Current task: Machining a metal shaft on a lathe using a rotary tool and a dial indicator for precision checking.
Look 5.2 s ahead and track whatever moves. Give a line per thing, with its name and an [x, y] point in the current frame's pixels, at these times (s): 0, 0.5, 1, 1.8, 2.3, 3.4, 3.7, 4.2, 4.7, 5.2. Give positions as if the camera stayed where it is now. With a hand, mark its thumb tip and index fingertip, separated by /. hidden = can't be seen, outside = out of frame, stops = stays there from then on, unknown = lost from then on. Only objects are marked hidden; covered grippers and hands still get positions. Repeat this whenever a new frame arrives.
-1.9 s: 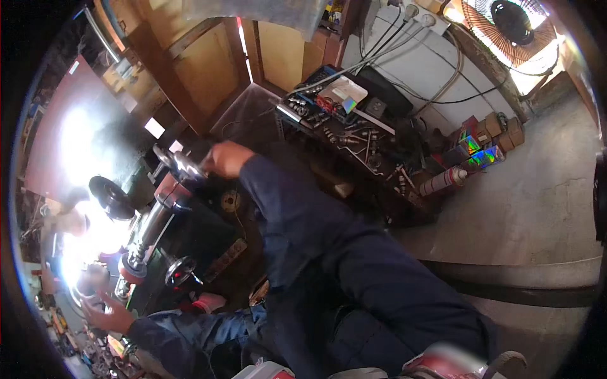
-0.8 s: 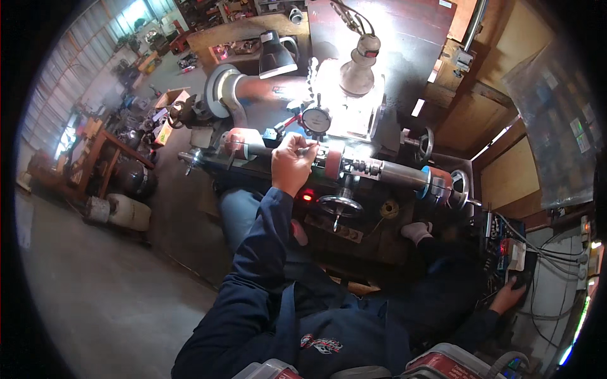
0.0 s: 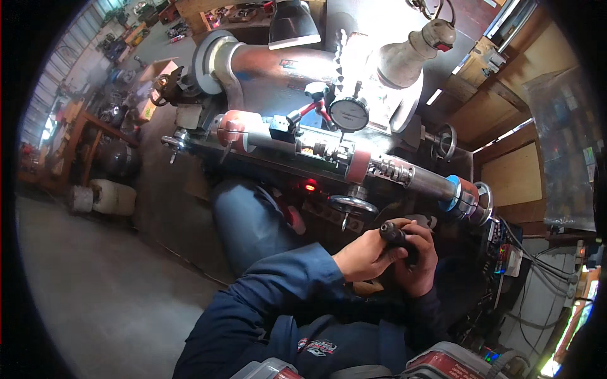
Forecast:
blue and black handheld rotary tool: [399, 241] [288, 178] [287, 168] [316, 167] [326, 167] [300, 169] [299, 168] [306, 163] [311, 162] [301, 166]
left hand: [403, 256]/[412, 221] [294, 188]/[291, 158] [304, 178]/[287, 154] [336, 167]/[316, 151] [342, 166]/[328, 150] [325, 169]/[299, 152] [325, 169]/[297, 149] [331, 165]/[308, 147] [333, 163]/[314, 146] [324, 166]/[299, 148]
right hand: [391, 251]/[408, 233] [496, 217]/[493, 213] [496, 188]/[488, 187] [485, 197]/[486, 181] [486, 199]/[488, 182] [490, 219]/[487, 214] [499, 194]/[494, 191] [493, 190]/[490, 182] [499, 198]/[496, 189] [481, 192]/[479, 188]

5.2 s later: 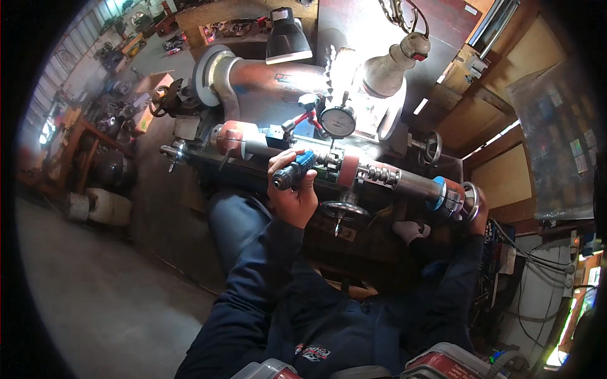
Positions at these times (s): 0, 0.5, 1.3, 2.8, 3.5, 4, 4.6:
blue and black handheld rotary tool: [295, 171] [295, 170] [293, 181] [288, 173] [299, 180] [276, 177] [287, 180]
left hand: [316, 170]/[293, 155] [316, 170]/[293, 154] [313, 179]/[287, 165] [312, 174]/[285, 157] [317, 174]/[295, 161] [298, 177]/[269, 164] [311, 181]/[281, 165]
right hand: [468, 193]/[467, 189] [481, 214]/[477, 214] [480, 189]/[477, 183] [486, 200]/[481, 199] [483, 192]/[479, 186] [485, 197]/[482, 196] [467, 221]/[466, 218]

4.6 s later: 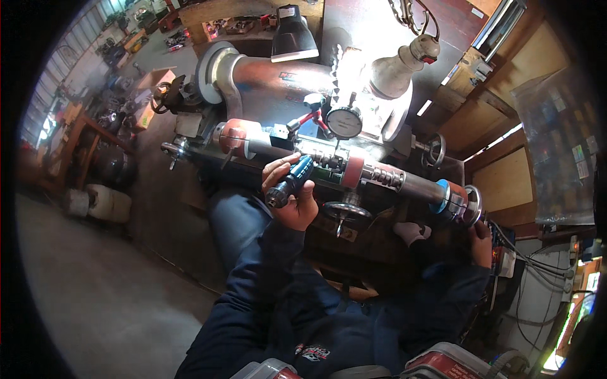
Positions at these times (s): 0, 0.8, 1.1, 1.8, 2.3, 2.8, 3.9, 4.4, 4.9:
blue and black handheld rotary tool: [291, 181] [292, 177] [276, 178] [263, 177] [266, 177] [268, 177] [310, 176] [321, 178] [318, 179]
left hand: [315, 182]/[286, 165] [316, 179]/[287, 161] [300, 180]/[270, 162] [281, 183]/[254, 161] [284, 183]/[258, 162] [289, 181]/[261, 161] [328, 171]/[319, 175] [334, 168]/[327, 166] [334, 171]/[325, 169]
right hand: [469, 224]/[468, 221] [469, 222]/[465, 221] [486, 194]/[482, 194] [466, 198]/[463, 195] [487, 205]/[481, 206] [474, 189]/[465, 191] [484, 190]/[474, 182] [472, 219]/[483, 198] [469, 219]/[483, 200]

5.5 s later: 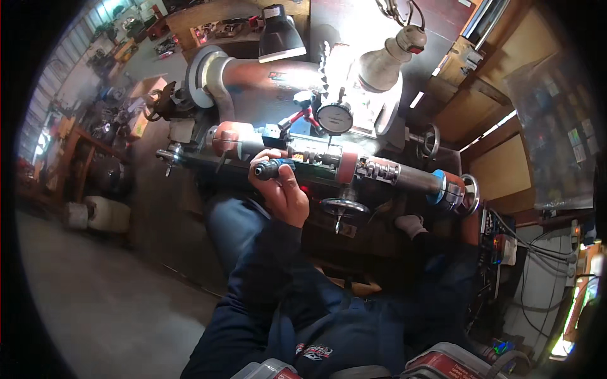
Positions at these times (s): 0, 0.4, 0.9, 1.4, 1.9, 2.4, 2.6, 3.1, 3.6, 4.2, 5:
blue and black handheld rotary tool: [273, 170] [278, 161] [283, 161] [297, 164] [294, 178] [299, 162] [304, 164] [320, 201] [388, 241] [400, 227] [390, 220]
left hand: [287, 169]/[274, 159] [294, 164]/[267, 151] [301, 166]/[275, 150] [311, 165]/[295, 151] [319, 167]/[302, 149] [317, 162]/[302, 147] [316, 163]/[304, 149] [340, 210]/[320, 187] [391, 248]/[397, 224] [395, 241]/[398, 210] [381, 222]/[373, 206]
right hand: [462, 199]/[458, 196] [485, 201]/[480, 201] [486, 180]/[481, 182] [472, 176]/[471, 168] [476, 183]/[476, 173] [477, 184]/[476, 173] [477, 184]/[476, 173] [485, 183]/[481, 183] [453, 199]/[450, 195] [483, 183]/[479, 183] [390, 222]/[396, 200]

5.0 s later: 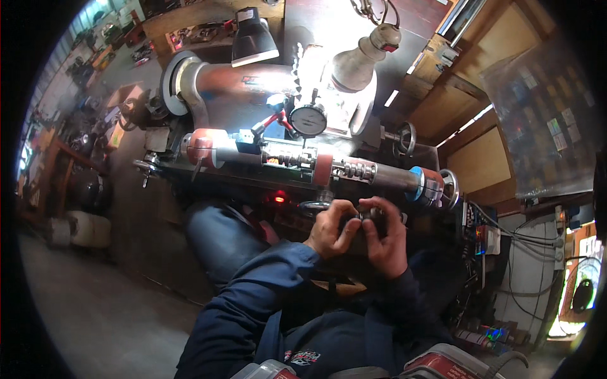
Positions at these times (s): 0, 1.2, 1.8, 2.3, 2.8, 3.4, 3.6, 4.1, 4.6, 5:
blue and black handheld rotary tool: [370, 220] [364, 144] [369, 139] [433, 166] [468, 206] hidden hidden hidden [413, 150] [360, 146]
left hand: [360, 222]/[351, 207] [301, 170]/[298, 152] [302, 170]/[298, 150] [302, 172]/[300, 151] [294, 169]/[291, 168] [286, 165]/[285, 164] [290, 166]/[284, 161] [301, 168]/[293, 158] [300, 168]/[294, 164] [304, 172]/[296, 162]
right hand: [369, 222]/[374, 200] [360, 146]/[370, 119] [364, 145]/[376, 117] [441, 162]/[447, 141] [467, 198]/[467, 192] [470, 181]/[463, 182] [460, 171]/[453, 174] [450, 196]/[451, 189] [419, 155]/[427, 129] [353, 149]/[359, 119]

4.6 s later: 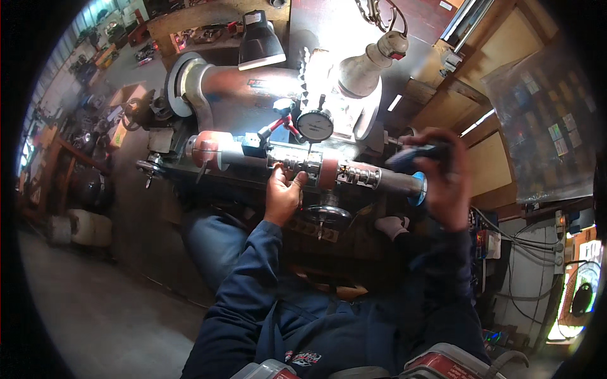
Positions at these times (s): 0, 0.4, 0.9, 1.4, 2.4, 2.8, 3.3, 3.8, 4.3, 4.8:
blue and black handheld rotary tool: [417, 156] [365, 151] [364, 155] [359, 156] [465, 212] [466, 211] [466, 211] [467, 211] [396, 145] [365, 147]
left hand: [304, 172]/[298, 167] [308, 176]/[300, 165] [307, 171]/[300, 164] [306, 171]/[301, 164] [289, 177]/[295, 169] [290, 176]/[291, 169] [295, 173]/[288, 164] [306, 176]/[299, 165] [307, 179]/[300, 168] [306, 173]/[299, 165]
right hand: [423, 162]/[431, 136] [358, 154]/[364, 125] [360, 161]/[368, 127] [360, 161]/[364, 127] [463, 208]/[460, 206] [467, 181]/[461, 183] [446, 199]/[443, 198] [467, 211]/[472, 201] [405, 142]/[407, 124] [363, 143]/[364, 121]

